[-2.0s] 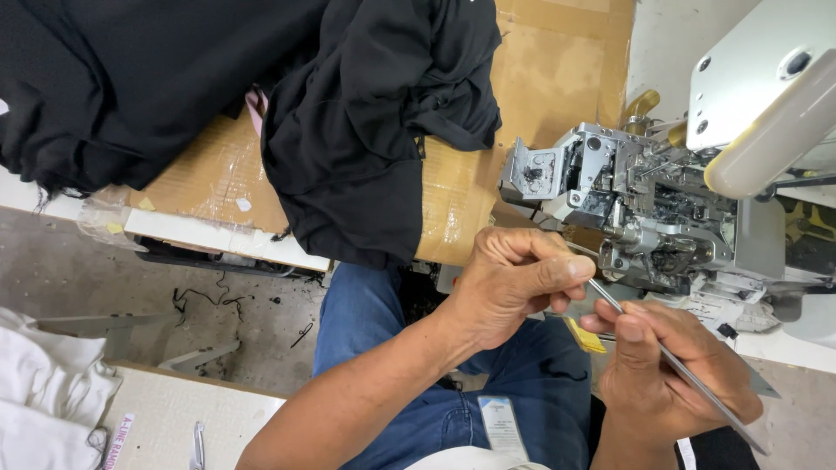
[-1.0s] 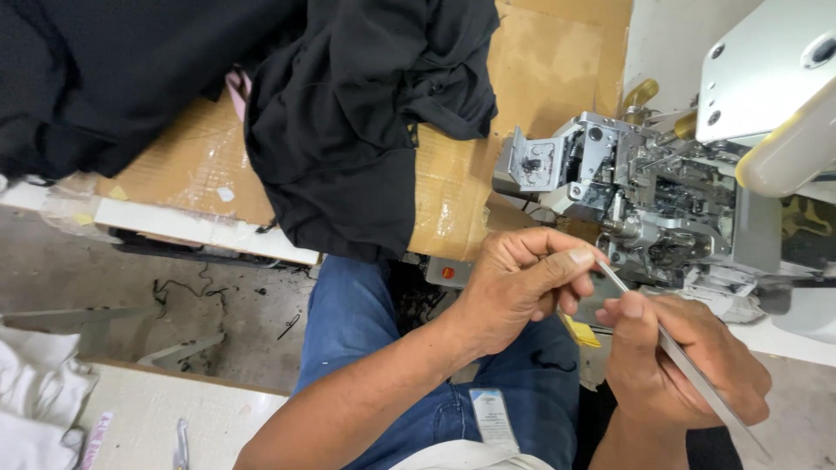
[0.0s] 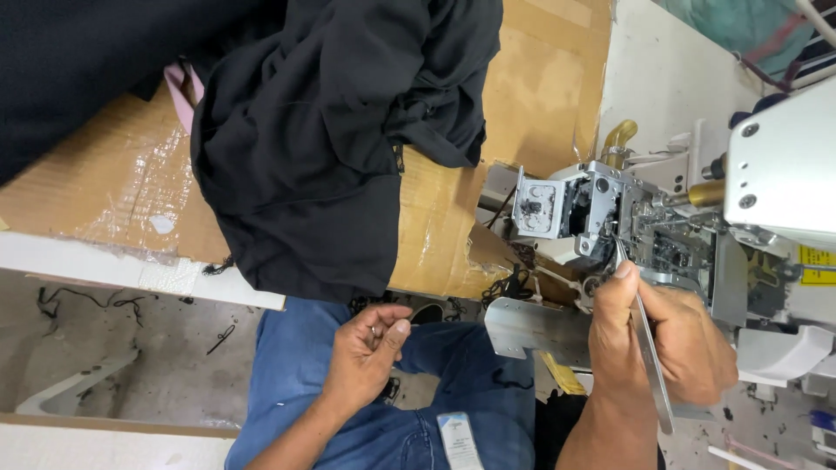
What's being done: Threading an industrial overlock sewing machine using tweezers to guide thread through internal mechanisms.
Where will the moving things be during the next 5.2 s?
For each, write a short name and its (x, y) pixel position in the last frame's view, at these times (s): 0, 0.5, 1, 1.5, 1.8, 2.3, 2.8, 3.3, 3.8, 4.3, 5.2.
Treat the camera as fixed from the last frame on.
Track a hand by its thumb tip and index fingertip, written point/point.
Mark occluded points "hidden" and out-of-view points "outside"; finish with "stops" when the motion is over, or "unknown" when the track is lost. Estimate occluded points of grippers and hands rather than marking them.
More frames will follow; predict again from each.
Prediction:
long metal tweezers: (647, 339) (673, 361) (667, 340) (651, 336) (645, 338) (654, 339) (659, 337) (644, 332) (644, 333) (642, 331) (654, 324)
left hand: (405, 325)/(410, 314) (508, 326)/(509, 266) (590, 318)/(617, 263) (561, 326)/(580, 277) (514, 341)/(532, 297) (470, 351)/(484, 311) (444, 351)/(453, 315) (431, 355)/(440, 323) (402, 362)/(407, 332) (396, 356)/(402, 328) (397, 351)/(402, 323)
right hand: (630, 259)/(619, 298) (651, 295)/(629, 373) (642, 266)/(625, 314) (635, 256)/(624, 287) (631, 262)/(622, 298) (640, 262)/(628, 320) (643, 266)/(633, 302) (635, 255)/(616, 304) (632, 257)/(616, 299) (634, 256)/(615, 302) (634, 244)/(626, 279)

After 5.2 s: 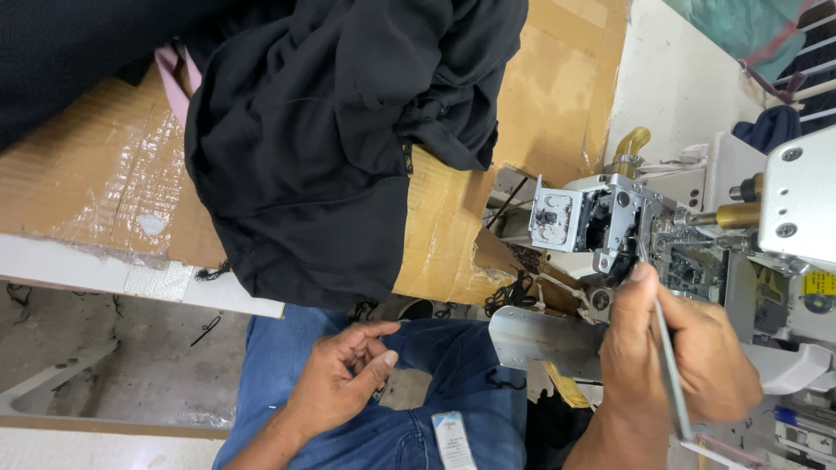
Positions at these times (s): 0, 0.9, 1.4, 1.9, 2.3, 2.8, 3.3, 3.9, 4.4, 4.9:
long metal tweezers: (666, 346) (735, 343) (761, 436) (736, 388) (678, 395) (661, 354) outside outside (693, 298) (683, 323)
small grey hinged machine cover: (741, 296) (741, 296) (741, 296) (739, 310) (726, 302) (706, 270) (739, 290) stops
left hand: (395, 358)/(400, 329) (623, 161)/(615, 199) unknown
right hand: (649, 263)/(637, 297) (706, 276)/(664, 302) (773, 408)/(750, 408) (730, 349)/(745, 323) (675, 348)/(711, 325) (656, 322)/(662, 272) outside/(640, 429) outside/(602, 462) (680, 293)/(690, 289) (657, 309)/(668, 313)

